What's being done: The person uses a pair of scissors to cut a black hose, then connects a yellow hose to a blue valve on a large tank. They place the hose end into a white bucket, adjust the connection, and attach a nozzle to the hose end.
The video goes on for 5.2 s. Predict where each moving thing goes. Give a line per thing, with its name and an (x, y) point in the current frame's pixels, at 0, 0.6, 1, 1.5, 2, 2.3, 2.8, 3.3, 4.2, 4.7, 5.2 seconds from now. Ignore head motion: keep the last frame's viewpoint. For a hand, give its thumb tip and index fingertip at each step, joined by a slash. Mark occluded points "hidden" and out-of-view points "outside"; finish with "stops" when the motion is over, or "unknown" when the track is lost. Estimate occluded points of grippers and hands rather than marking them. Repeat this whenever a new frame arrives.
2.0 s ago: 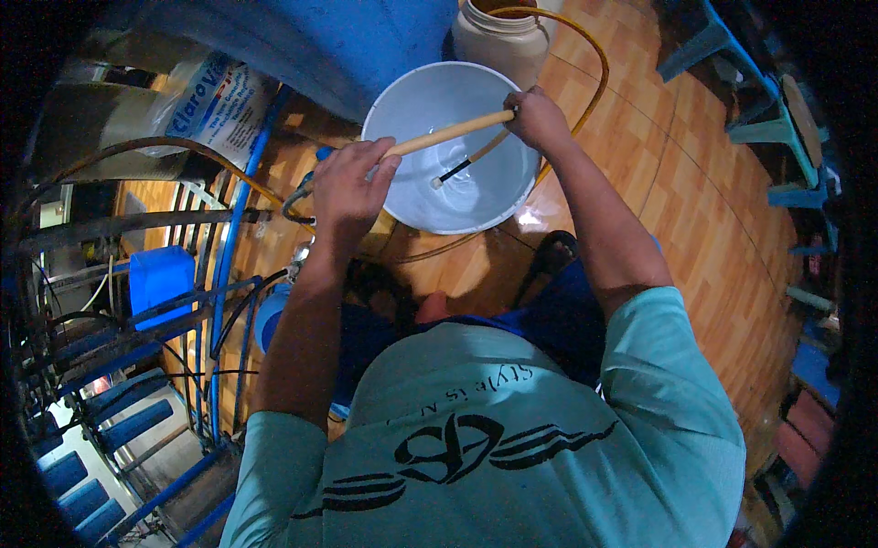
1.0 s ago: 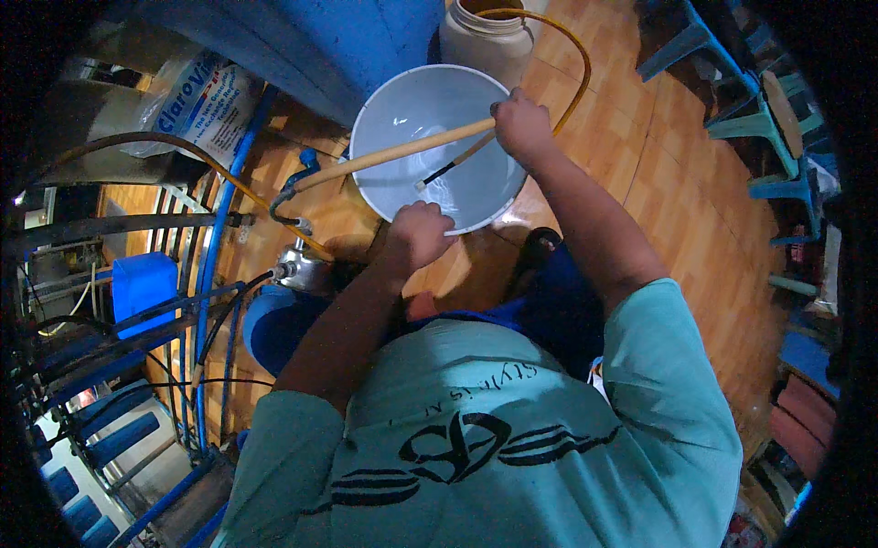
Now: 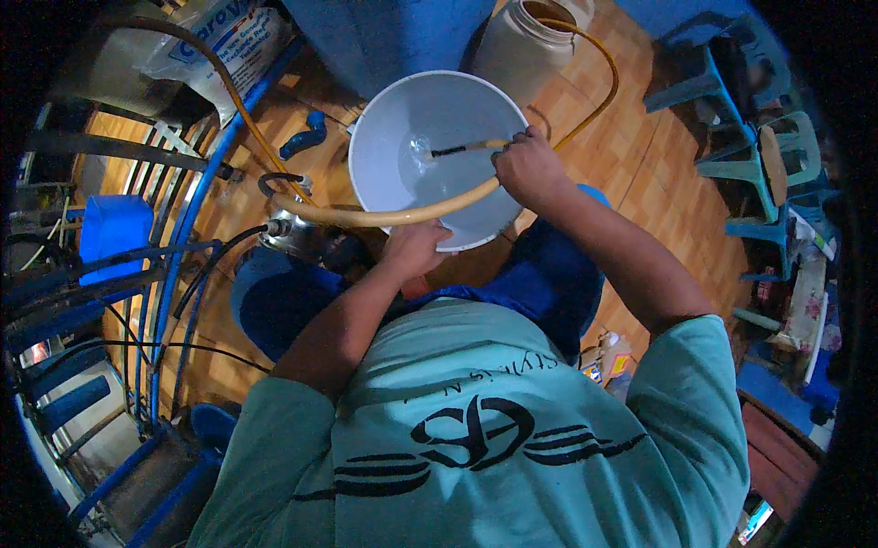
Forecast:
yellow hose with black tip and white fitting: (391, 219) (386, 167) (375, 203) (371, 227) (369, 228) (372, 228) (374, 207) (373, 139) (459, 60) (436, 26) (468, 18)
stack of white buckets: (439, 162) (459, 172) (451, 175) (453, 173) (453, 172) (452, 173) (457, 170) (460, 180) stops
left hand: (447, 256)/(448, 237) (465, 270)/(451, 245) (468, 250)/(454, 245) (463, 242)/(454, 239) (463, 233)/(460, 234) (459, 233)/(461, 237) (457, 224)/(455, 221) (439, 230)/(438, 216) (243, 382)/(241, 382) (341, 401)/(331, 403) (344, 393)/(334, 397)
right hand: (505, 171)/(511, 171) (503, 191)/(507, 185) (490, 215)/(489, 207) (481, 232)/(479, 223) (478, 246)/(478, 231) (487, 243)/(488, 230) (460, 239)/(488, 231) (449, 221)/(475, 225) (496, 206)/(500, 196) (498, 183)/(514, 196) (504, 201)/(514, 193)

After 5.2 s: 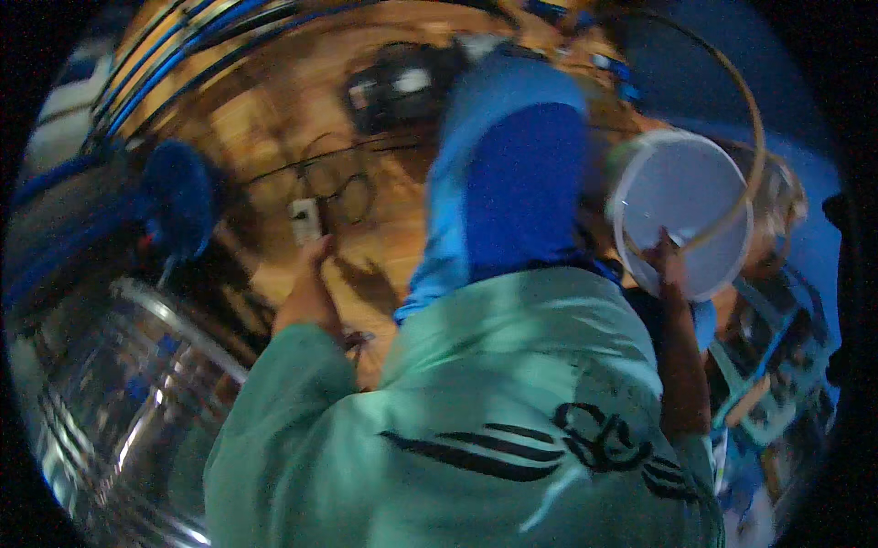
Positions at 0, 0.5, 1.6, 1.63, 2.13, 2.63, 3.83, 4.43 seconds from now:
yellow hose with black tip and white fitting: (760, 140) (711, 160) (724, 167) (725, 173) (727, 166) (758, 135) (722, 161) (720, 163)
left hand: (332, 236)/(314, 230) (315, 228)/(305, 230) (311, 235)/(303, 237) (310, 235)/(301, 238) (316, 230)/(301, 232) (331, 238)/(311, 238) (315, 233)/(299, 230) (321, 232)/(312, 232)

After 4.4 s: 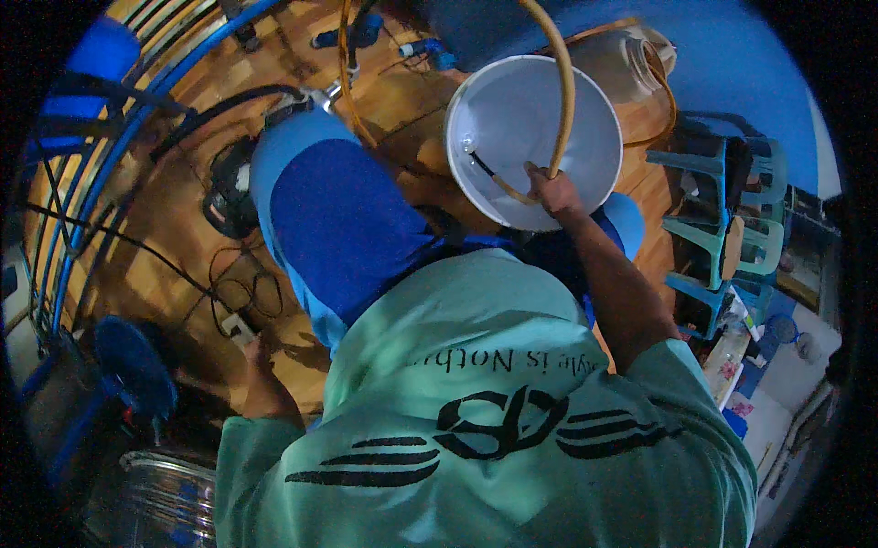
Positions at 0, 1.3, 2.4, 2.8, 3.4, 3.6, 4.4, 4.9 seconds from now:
yellow hose with black tip and white fitting: (565, 71) (510, 118) (452, 291) (453, 299) (464, 301) (465, 303) (482, 304) (488, 301)
left hand: (264, 331)/(259, 335) (602, 152)/(592, 163) (575, 118)/(577, 130) (575, 117)/(573, 124) (577, 110)/(581, 125) (571, 106)/(573, 125) (581, 101)/(582, 124) (580, 102)/(587, 119)
right hand: (525, 167)/(535, 184) (610, 172)/(603, 150) (575, 145)/(566, 142) (572, 137)/(563, 135) (582, 130)/(565, 142) (583, 131)/(568, 141) (586, 122)/(575, 134) (605, 127)/(580, 134)

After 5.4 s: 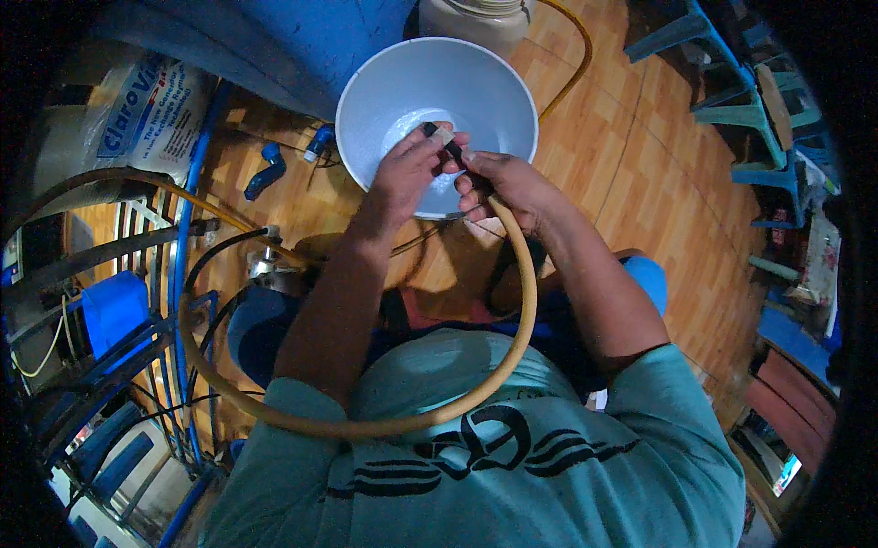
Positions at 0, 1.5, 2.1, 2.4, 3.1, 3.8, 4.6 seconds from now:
yellow hose with black tip and white fitting: (405, 425) (408, 416) (407, 412) (407, 414) (404, 410) (399, 413) (417, 411)
left hand: (435, 134)/(453, 128) (443, 139)/(461, 140) (442, 133)/(456, 131) (436, 134)/(445, 126) (441, 136)/(437, 130) (427, 120)/(436, 131) (379, 120)/(421, 120)
right hand: (464, 151)/(449, 168) (454, 141)/(451, 162) (456, 141)/(452, 165) (453, 142)/(449, 165) (451, 142)/(445, 162) (442, 154)/(438, 169) (452, 146)/(440, 161)

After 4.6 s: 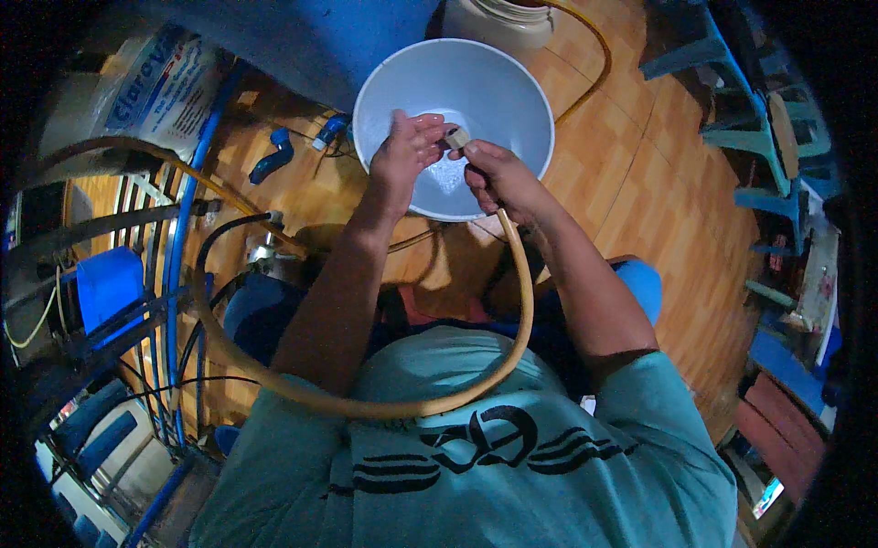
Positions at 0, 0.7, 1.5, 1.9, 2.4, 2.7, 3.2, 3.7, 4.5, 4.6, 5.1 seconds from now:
yellow hose with black tip and white fitting: (412, 408) (417, 404) (383, 396) (316, 306) (298, 307) (300, 306) (321, 264) (322, 209) (314, 181) (315, 187) (294, 160)
translucent plastic bag of parts: hidden hidden hidden (657, 417) (657, 417) (657, 417) (657, 417) (653, 418) (639, 415) (641, 411) (641, 386)
left hand: (397, 113)/(437, 117) (463, 147)/(447, 120) (409, 140)/(404, 129) (398, 108)/(407, 128) (372, 97)/(375, 124) (387, 100)/(382, 127) (410, 94)/(402, 120) (379, 124)/(394, 135) (380, 117)/(390, 125) (386, 121)/(400, 132) (361, 112)/(380, 126)
right hand: (467, 146)/(454, 160) (468, 144)/(466, 157) (434, 163)/(423, 162) (408, 173)/(412, 166) (387, 167)/(389, 161) (378, 160)/(380, 156) (480, 190)/(479, 179) (645, 410)/(651, 409) (637, 368)/(643, 358) (640, 364)/(647, 354) (646, 367)/(642, 366)

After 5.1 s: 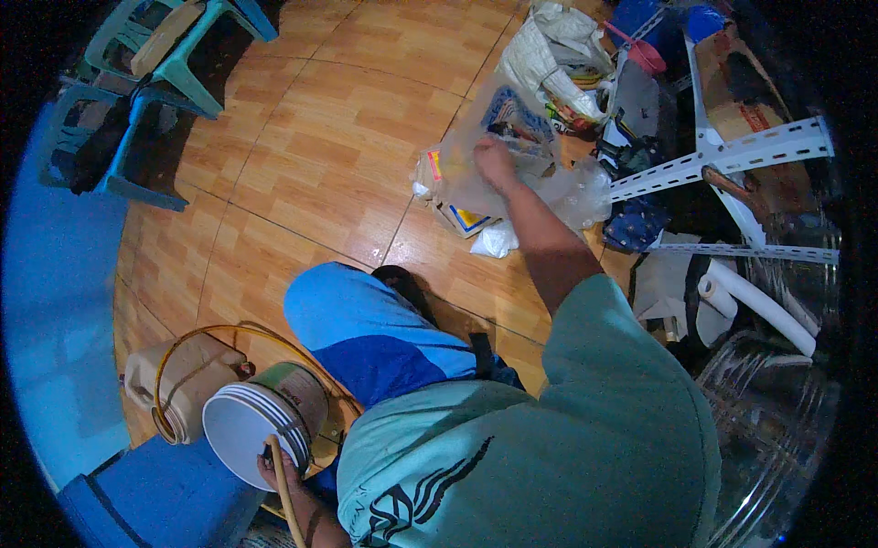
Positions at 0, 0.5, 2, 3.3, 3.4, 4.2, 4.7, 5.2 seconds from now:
yellow hose with black tip and white fitting: (284, 493) (269, 497) (267, 498) (268, 505) (269, 505) (264, 488) (268, 480) (263, 478)
translucent plastic bag of parts: (497, 151) (515, 163) (484, 165) (437, 174) (437, 174) (451, 187) (450, 206) (450, 206)
right hand: (471, 148)/(475, 146) (475, 199)/(480, 185) (416, 164)/(440, 141) (412, 162)/(409, 145) (419, 166)/(417, 153) (465, 208)/(464, 202) (547, 84)/(571, 65) (516, 131)/(519, 125)

